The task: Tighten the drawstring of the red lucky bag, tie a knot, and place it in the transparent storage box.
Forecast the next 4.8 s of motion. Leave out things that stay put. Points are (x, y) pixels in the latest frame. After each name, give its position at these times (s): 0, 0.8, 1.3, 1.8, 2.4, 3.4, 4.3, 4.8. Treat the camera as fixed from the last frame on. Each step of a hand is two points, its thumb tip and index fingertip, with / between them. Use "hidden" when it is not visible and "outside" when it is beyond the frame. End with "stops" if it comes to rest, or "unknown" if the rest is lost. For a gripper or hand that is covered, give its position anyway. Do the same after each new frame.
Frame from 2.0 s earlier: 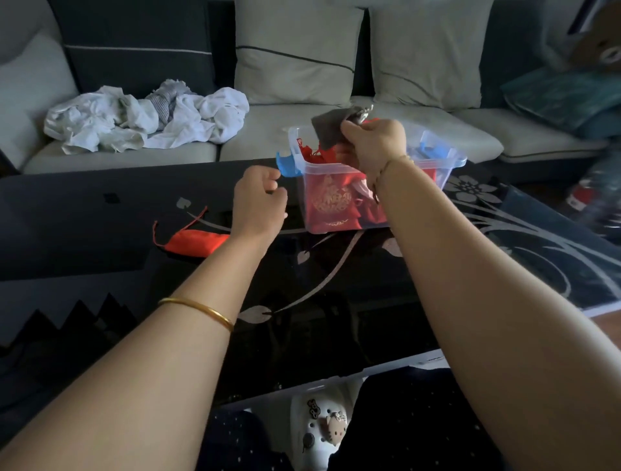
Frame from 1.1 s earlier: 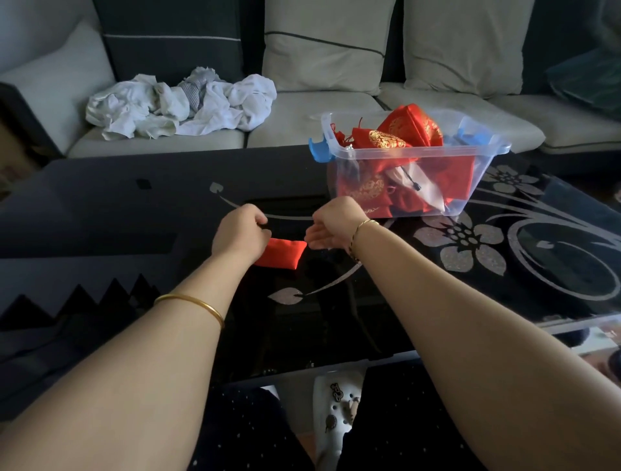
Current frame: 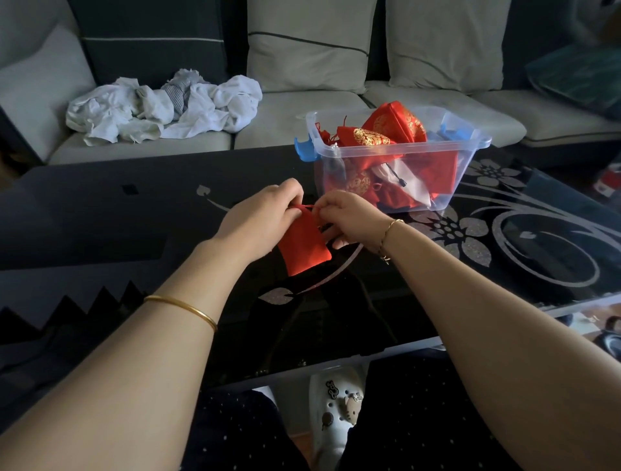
small plain red drawstring bag: (304, 243) (302, 247) (302, 239) (302, 213) (300, 238) (293, 235) (299, 250) (289, 235)
left hand: (303, 205)/(296, 204) (215, 202)/(218, 220) (225, 192)/(235, 199) (215, 171)/(220, 173) (319, 178)/(321, 187) (301, 187)/(314, 179) (300, 178)/(305, 147) (249, 190)/(256, 201)
right hand: (323, 213)/(313, 217) (362, 202)/(361, 217) (358, 196)/(359, 203) (377, 187)/(377, 189) (312, 127)/(307, 158) (311, 183)/(310, 200) (302, 191)/(301, 201) (337, 176)/(344, 184)

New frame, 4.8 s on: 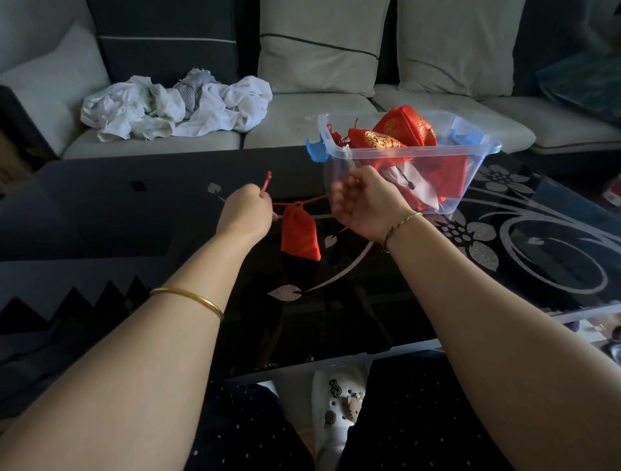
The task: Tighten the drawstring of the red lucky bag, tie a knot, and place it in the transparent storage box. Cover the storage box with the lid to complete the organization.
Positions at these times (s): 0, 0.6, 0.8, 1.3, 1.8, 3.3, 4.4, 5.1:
small plain red drawstring bag: (300, 233) (302, 242) (312, 245) (316, 246) (304, 237) (318, 222) (388, 116) (280, 164)
transparent storage box with blue latches: (403, 168) (403, 168) (403, 168) (403, 168) (403, 168) (403, 168) (403, 168) (371, 179)
left hand: (261, 189)/(267, 200) (307, 196)/(306, 201) (318, 206)/(315, 213) (304, 197)/(310, 201) (295, 193)/(298, 194) (294, 184)/(295, 192) (348, 110)/(353, 112) (297, 140)/(285, 115)
right hand: (348, 177)/(355, 185) (343, 158)/(338, 170) (328, 149)/(320, 162) (313, 207)/(310, 200) (305, 200)/(305, 197) (337, 192)/(336, 193) (406, 100)/(417, 99) (458, 144)/(456, 149)

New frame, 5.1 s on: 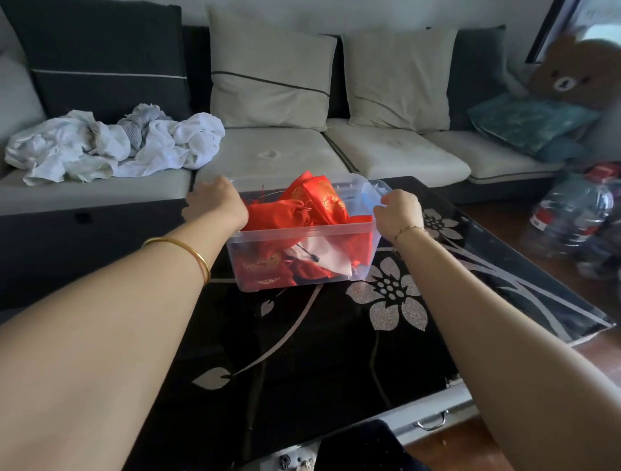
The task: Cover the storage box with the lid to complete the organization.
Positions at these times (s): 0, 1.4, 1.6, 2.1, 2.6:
transparent storage box with blue latches: (304, 243) (249, 248) stops
clear lid with blue handle: (359, 197) (330, 70) (267, 33) (218, 188) (229, 203)
left hand: (225, 210)/(212, 184) (204, 151)/(192, 147) (150, 133)/(149, 155) (129, 201)/(126, 220) (160, 222)/(150, 223)
right hand: (382, 209)/(382, 212) (352, 99)/(363, 98) (326, 80)/(339, 94) (298, 186)/(313, 197) (317, 208)/(323, 206)

